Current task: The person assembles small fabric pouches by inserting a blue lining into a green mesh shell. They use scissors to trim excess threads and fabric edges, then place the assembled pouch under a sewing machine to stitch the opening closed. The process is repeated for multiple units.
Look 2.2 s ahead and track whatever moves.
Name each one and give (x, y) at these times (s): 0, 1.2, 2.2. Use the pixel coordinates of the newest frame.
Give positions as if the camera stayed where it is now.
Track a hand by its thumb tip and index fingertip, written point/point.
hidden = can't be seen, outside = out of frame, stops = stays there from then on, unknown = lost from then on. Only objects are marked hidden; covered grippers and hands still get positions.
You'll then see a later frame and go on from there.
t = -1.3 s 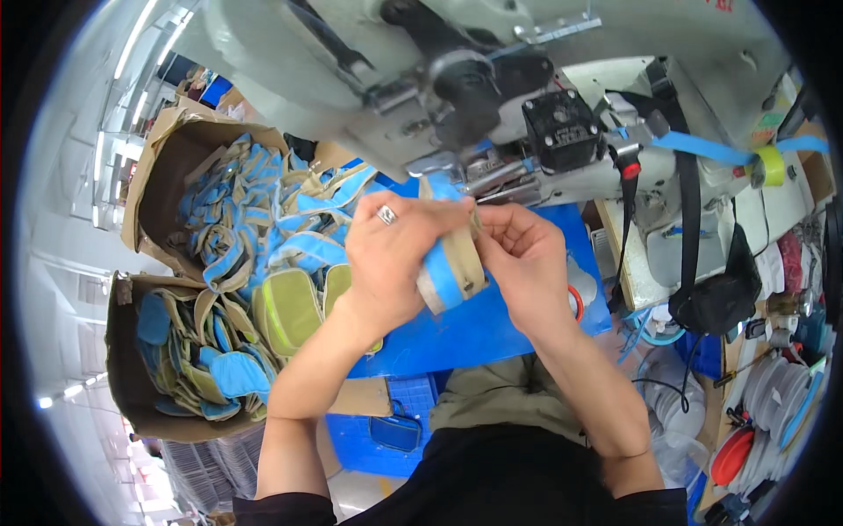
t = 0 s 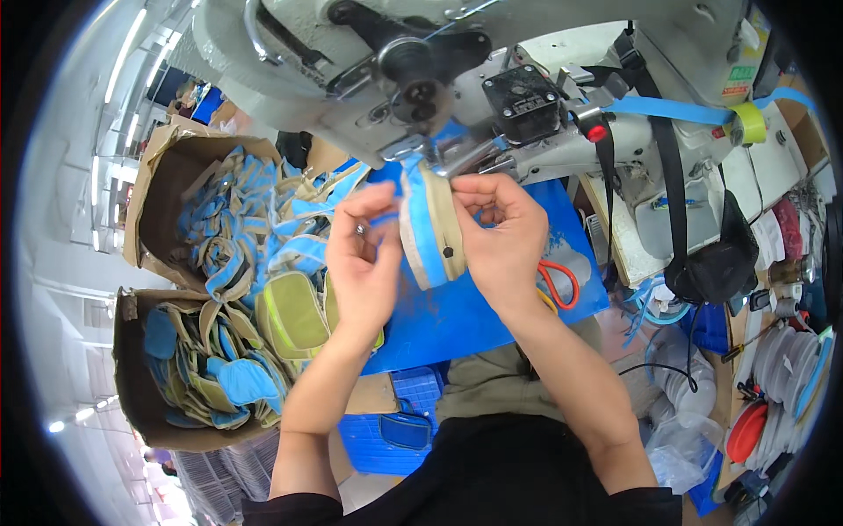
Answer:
tan and blue fabric pouch: (432, 226) (426, 224) (450, 244)
left hand: (408, 221)/(386, 190) (445, 205)/(439, 189) (459, 192)/(438, 169)
right hand: (449, 199)/(457, 185) (449, 224)/(455, 215) (469, 219)/(463, 209)

